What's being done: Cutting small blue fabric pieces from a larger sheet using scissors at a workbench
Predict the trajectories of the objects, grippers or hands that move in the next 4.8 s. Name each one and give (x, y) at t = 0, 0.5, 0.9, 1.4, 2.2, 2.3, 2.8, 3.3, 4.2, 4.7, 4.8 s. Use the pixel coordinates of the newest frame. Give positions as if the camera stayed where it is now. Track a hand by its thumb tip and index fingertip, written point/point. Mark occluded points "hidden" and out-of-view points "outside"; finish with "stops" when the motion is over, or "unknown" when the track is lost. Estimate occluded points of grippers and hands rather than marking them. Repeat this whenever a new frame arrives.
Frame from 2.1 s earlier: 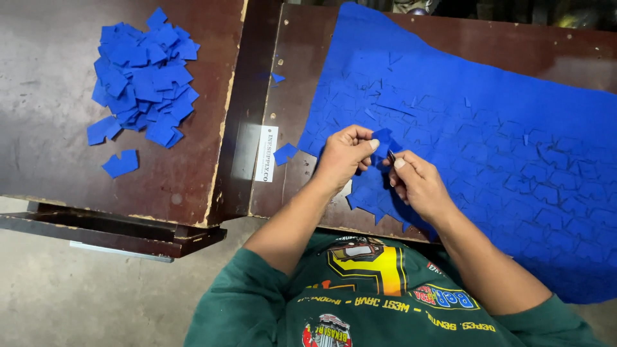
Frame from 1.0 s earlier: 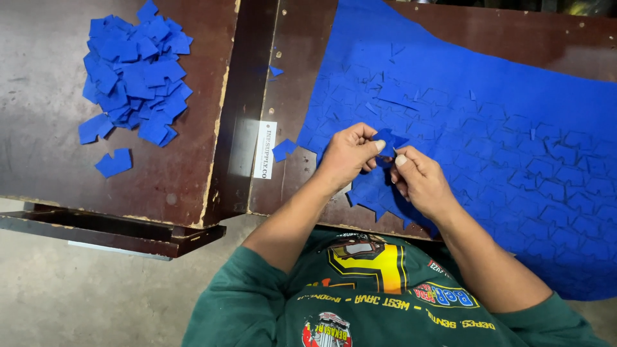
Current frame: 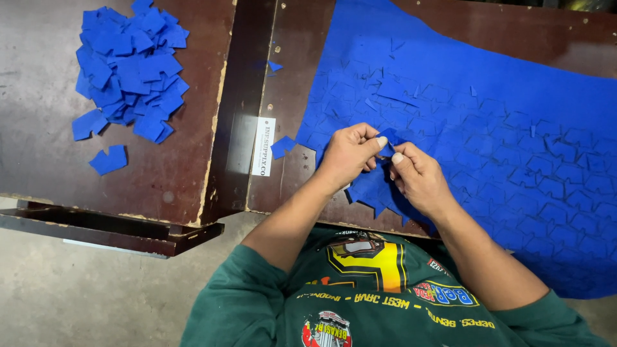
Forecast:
small red-handled thread snips: (393, 149) (393, 150) (393, 150) (406, 157) (406, 148) (405, 148) (404, 160) (395, 149) stops
left hand: (379, 142)/(381, 144) (379, 142)/(381, 142) (379, 143)/(381, 143) (382, 149)/(384, 142) (390, 148)/(392, 138) (383, 142)/(386, 140) (379, 138)/(381, 135) (378, 142)/(383, 136) (383, 141)/(385, 139) stops

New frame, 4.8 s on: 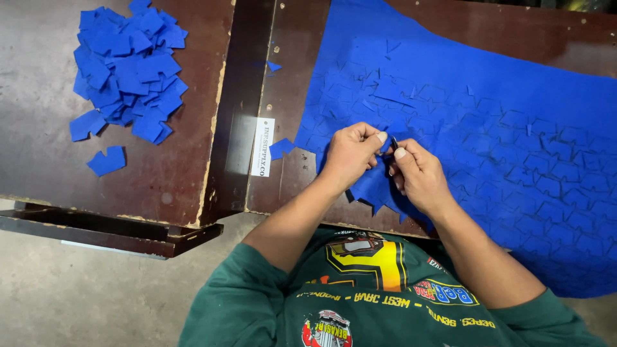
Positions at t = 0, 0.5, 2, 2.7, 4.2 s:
small red-handled thread snips: (395, 147) (392, 148) (419, 162) (417, 161) (390, 150)
right hand: (399, 148)/(386, 154) (395, 149)/(384, 155) (425, 143)/(411, 136) (421, 139)/(408, 146) (394, 155)/(384, 161)

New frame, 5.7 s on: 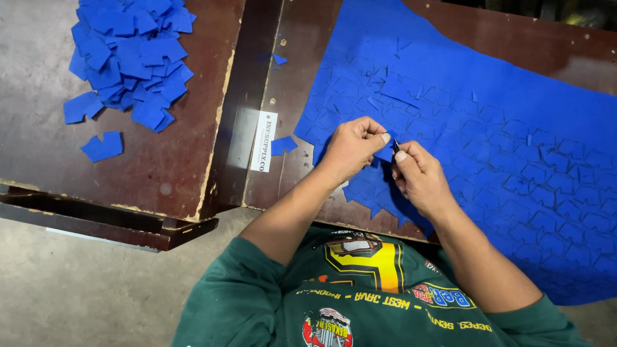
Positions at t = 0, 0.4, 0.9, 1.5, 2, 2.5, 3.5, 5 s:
small red-handled thread snips: (396, 148) (397, 148) (397, 148) (398, 148) (398, 148) (403, 144) (420, 151) (416, 167)
right hand: (400, 153)/(392, 158) (401, 153)/(391, 159) (400, 153)/(392, 160) (400, 152)/(391, 156) (401, 152)/(391, 156) (406, 148)/(395, 151) (403, 159)/(404, 140) (423, 147)/(405, 137)

